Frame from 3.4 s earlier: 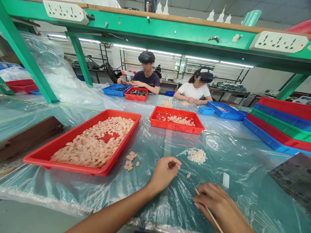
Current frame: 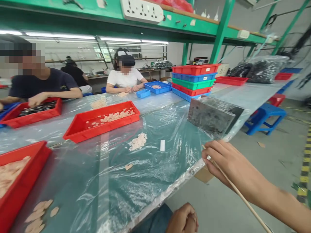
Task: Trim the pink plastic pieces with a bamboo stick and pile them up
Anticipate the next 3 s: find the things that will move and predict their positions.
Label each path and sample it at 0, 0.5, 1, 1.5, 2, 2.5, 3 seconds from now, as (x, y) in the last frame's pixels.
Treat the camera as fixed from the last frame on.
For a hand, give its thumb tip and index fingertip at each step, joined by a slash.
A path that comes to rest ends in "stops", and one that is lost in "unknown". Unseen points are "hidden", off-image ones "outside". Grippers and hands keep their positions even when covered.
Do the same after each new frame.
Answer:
bamboo stick: (237, 190) (233, 188) (152, 167) (126, 169) (127, 170) (125, 171) (130, 165)
pink plastic piece: (54, 212) (54, 212) (54, 212) (35, 220) (105, 177) (110, 175) (105, 175)
left hand: (192, 211)/(195, 225) (200, 216)/(200, 217) (114, 195)/(126, 185) (49, 229)/(65, 220) (107, 173)/(114, 171) (111, 173)/(117, 171) (109, 171)/(113, 174)
right hand: (207, 159)/(206, 165) (204, 155)/(202, 161) (144, 162)/(132, 165) (115, 170)/(111, 175) (122, 175)/(114, 175) (120, 173)/(112, 177) (124, 166)/(121, 170)

